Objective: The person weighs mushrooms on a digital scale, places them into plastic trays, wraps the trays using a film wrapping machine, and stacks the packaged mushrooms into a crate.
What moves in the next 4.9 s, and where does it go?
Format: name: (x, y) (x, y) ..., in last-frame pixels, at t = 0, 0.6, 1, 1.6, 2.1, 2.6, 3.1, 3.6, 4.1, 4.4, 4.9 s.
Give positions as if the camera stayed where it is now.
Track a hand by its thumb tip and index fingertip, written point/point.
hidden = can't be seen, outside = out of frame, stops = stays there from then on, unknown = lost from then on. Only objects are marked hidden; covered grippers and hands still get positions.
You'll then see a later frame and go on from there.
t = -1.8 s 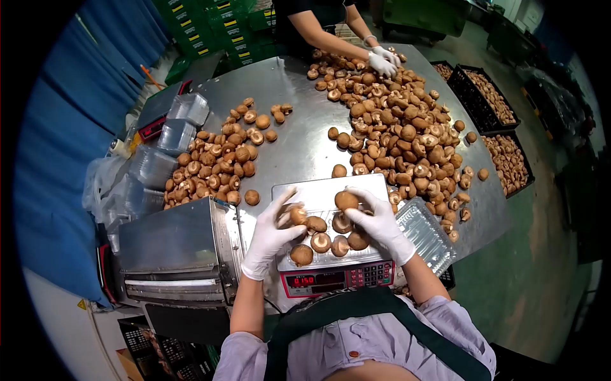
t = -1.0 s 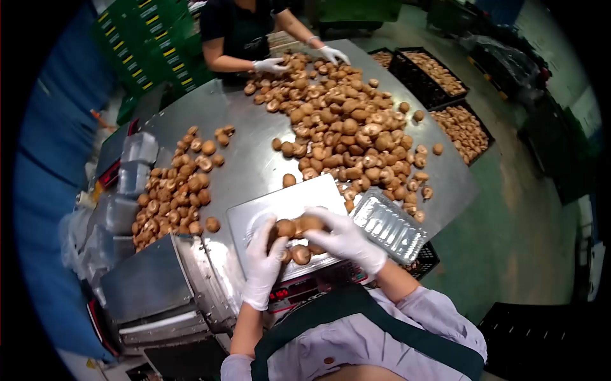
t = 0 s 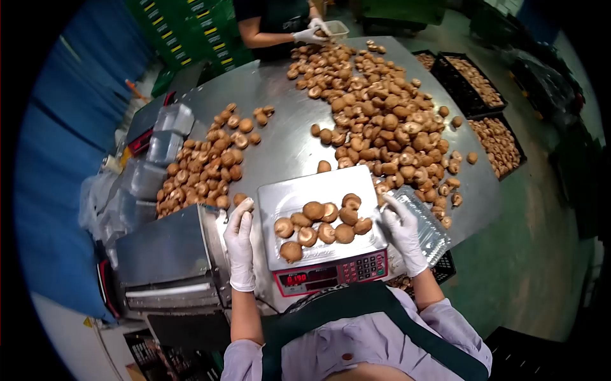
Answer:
clear plastic tray of mushrooms: (321, 227) (321, 227) (321, 227) (321, 227) (321, 227) (321, 227) (321, 227) (321, 227) (303, 228) (208, 242) (156, 253)
brown mushroom: (313, 211) (313, 211) (313, 211) (313, 211) (313, 211) (313, 211) (313, 211) (313, 211) (294, 211) (196, 230) (145, 246)
left hand: (248, 213)/(250, 203) (280, 256)/(270, 236) (289, 259)/(278, 241) (264, 240)/(256, 227) (310, 228)/(296, 205) (301, 230)/(305, 211) (308, 229)/(304, 208) (265, 233)/(253, 214) (249, 231)/(247, 212) (172, 243)/(172, 225) (136, 257)/(136, 246)
right hand: (383, 212)/(383, 198) (376, 211)/(376, 199) (375, 212)/(374, 202) (378, 207)/(379, 196) (350, 214)/(355, 195) (326, 229)/(316, 210) (324, 229)/(316, 209) (382, 206)/(382, 195) (356, 221)/(361, 222) (255, 236)/(264, 237) (176, 247)/(185, 249)

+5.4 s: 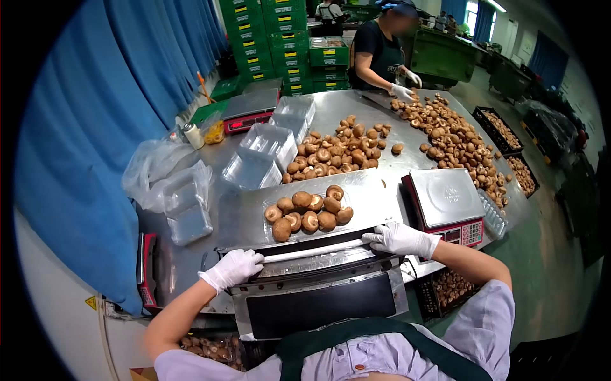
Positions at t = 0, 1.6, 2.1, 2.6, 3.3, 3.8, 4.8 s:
clear plastic tray of mushrooms: (307, 212) (309, 214) (325, 305) (339, 304) (413, 313) (436, 298) outside
sheet of clear wrapping film: (313, 252) (310, 211) (326, 302) (339, 301) (413, 310) (434, 297) outside
left hand: (256, 271)/(257, 268) (256, 224)/(260, 232) (276, 316)/(280, 323) (300, 325)/(302, 326) (345, 317)/(347, 313) (426, 310)/(404, 316) outside
right hand: (382, 247)/(371, 243) (359, 206)/(359, 212) (368, 292)/(372, 289) (380, 299)/(364, 295) (445, 286)/(422, 313) (398, 304)/(391, 313) (376, 302)/(374, 302)

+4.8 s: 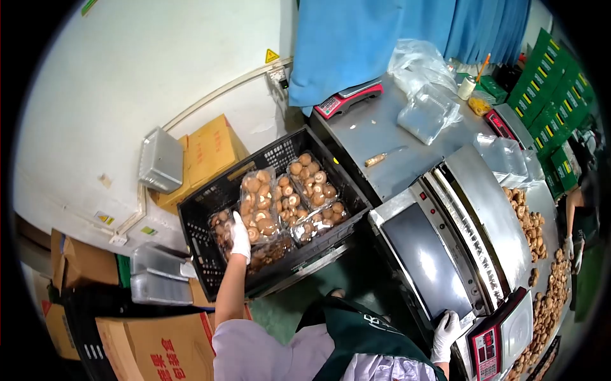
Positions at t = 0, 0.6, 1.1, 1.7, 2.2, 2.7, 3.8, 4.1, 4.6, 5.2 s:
clear plastic tray of mushrooms: (259, 206) (288, 200) (295, 197) hidden hidden hidden hidden hidden hidden hidden
clear plastic tray: hidden hidden hidden (497, 379) (493, 377) (508, 335) (513, 328) stops
handful of brown mushrooms: hidden hidden hidden hidden hidden hidden (526, 252) (528, 258) (527, 271) (537, 318)
sheet of clear wrapping film: (259, 206) (288, 200) (295, 197) hidden hidden hidden hidden hidden hidden hidden
left hand: (233, 210)/(241, 216) (282, 203)/(283, 211) (266, 198)/(262, 198) (380, 219)/(375, 207) (503, 325)/(503, 322) (495, 289)/(488, 287) (517, 246)/(521, 247) (522, 250)/(524, 251) (524, 257)/(526, 261) (543, 301)/(538, 309)
right hand: (447, 314)/(447, 313) (449, 315)/(450, 314) (446, 315)/(446, 314) (495, 378)/(496, 380) outside (514, 353)/(516, 350) (548, 235)/(542, 230) (542, 244)/(533, 238) (536, 264)/(532, 254) (544, 322)/(547, 311)

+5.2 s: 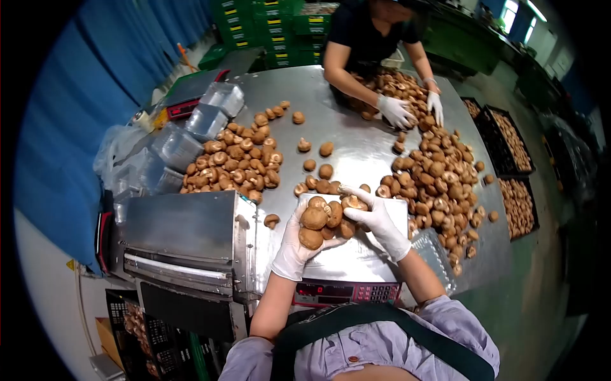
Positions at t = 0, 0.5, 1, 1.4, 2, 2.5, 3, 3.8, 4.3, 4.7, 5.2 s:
handful of brown mushrooms: (329, 218) (347, 229) (346, 231) (346, 232) (334, 229) (330, 231) (335, 233) (339, 233) (343, 236) (337, 234) (337, 234)
left hand: (303, 199)/(329, 199) (327, 234)/(323, 215) (329, 207)/(321, 186) (305, 202)/(300, 189) (296, 226)/(291, 210) (281, 226)/(280, 213) (294, 244)/(290, 219) (320, 245)/(323, 236) (328, 249)/(319, 219) (326, 234)/(320, 220) (264, 225)/(267, 217)
right hand: (344, 211)/(340, 189) (361, 237)/(371, 213) (363, 239)/(376, 210) (381, 235)/(393, 213) (344, 232)/(351, 209) (336, 236)/(331, 222) (376, 238)/(384, 219) (372, 228)/(374, 219) (382, 220)/(380, 213) (355, 240)/(358, 223) (409, 231)/(407, 222)

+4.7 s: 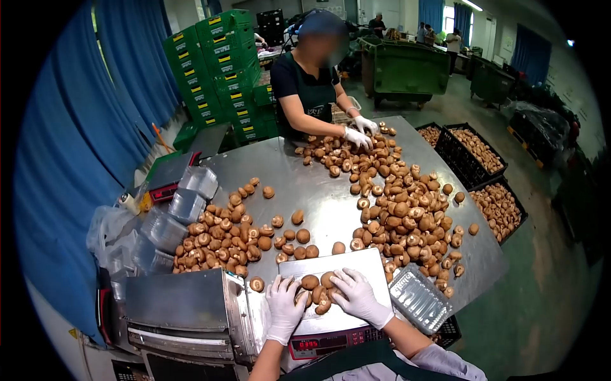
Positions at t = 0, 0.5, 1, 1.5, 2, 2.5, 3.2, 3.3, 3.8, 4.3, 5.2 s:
clear plastic tray: (323, 293) (323, 293) (323, 293) (295, 296) (184, 304) (162, 309) (163, 309) (163, 309) (163, 309) (165, 308) outside
handful of brown mushrooms: (318, 291) (319, 292) (319, 292) (295, 294) (185, 302) (163, 309) (163, 308) (163, 308) (163, 308) (166, 308) outside
sheet of clear wrapping film: hidden hidden hidden hidden hidden hidden (157, 351) (134, 354) (171, 299) (169, 305) (188, 379)
left hand: (307, 293)/(299, 283) (250, 294)/(251, 287) (266, 298)/(265, 294) (248, 303)/(247, 299) (155, 304)/(159, 304) (137, 320)/(139, 314) (121, 346)/(123, 347) (98, 336)/(101, 334) (144, 286)/(143, 272) (135, 296)/(143, 300) (152, 365)/(157, 371)
right hand: (334, 294)/(334, 278) (381, 274)/(378, 267) (368, 280)/(368, 277) (343, 288)/(345, 289) (211, 298)/(221, 299) (194, 316)/(200, 310) (206, 373)/(203, 369) (180, 380)/(177, 377) (184, 289)/(186, 276) (194, 295)/(206, 292) (210, 379)/(218, 377)

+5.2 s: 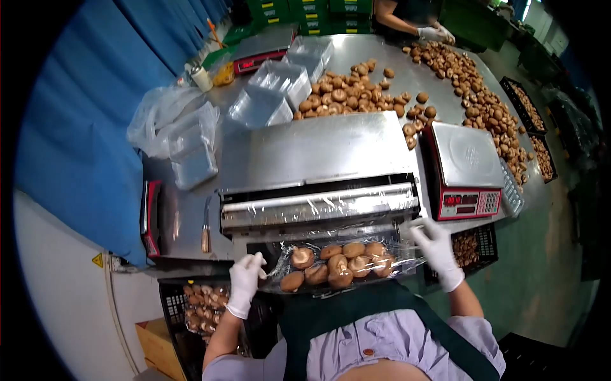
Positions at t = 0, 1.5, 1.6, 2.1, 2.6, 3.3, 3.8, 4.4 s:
clear plastic tray: (336, 266) (468, 253) (481, 243) (473, 162) (468, 159) (394, 247) (211, 362) (212, 355)
handful of brown mushrooms: (336, 266) (469, 255) (482, 245) (473, 161) (468, 159) (394, 247) (211, 362) (212, 355)
sheet of clear wrapping film: (339, 259) (466, 249) (479, 240) (473, 162) (468, 159) (394, 247) (211, 362) (212, 355)
left hand: (264, 258)/(265, 268) (436, 241)/(434, 234) (446, 234)/(446, 224) (436, 153)/(422, 145) (437, 165)/(423, 157) (367, 265)/(356, 241) (197, 368)/(202, 359) (198, 360)/(210, 355)
right hand: (406, 233)/(406, 232) (460, 242)/(454, 256) (482, 232)/(476, 241) (483, 218)/(476, 223) (497, 150)/(491, 147) (444, 221)/(434, 207) (307, 322)/(296, 314) (302, 323)/(298, 319)

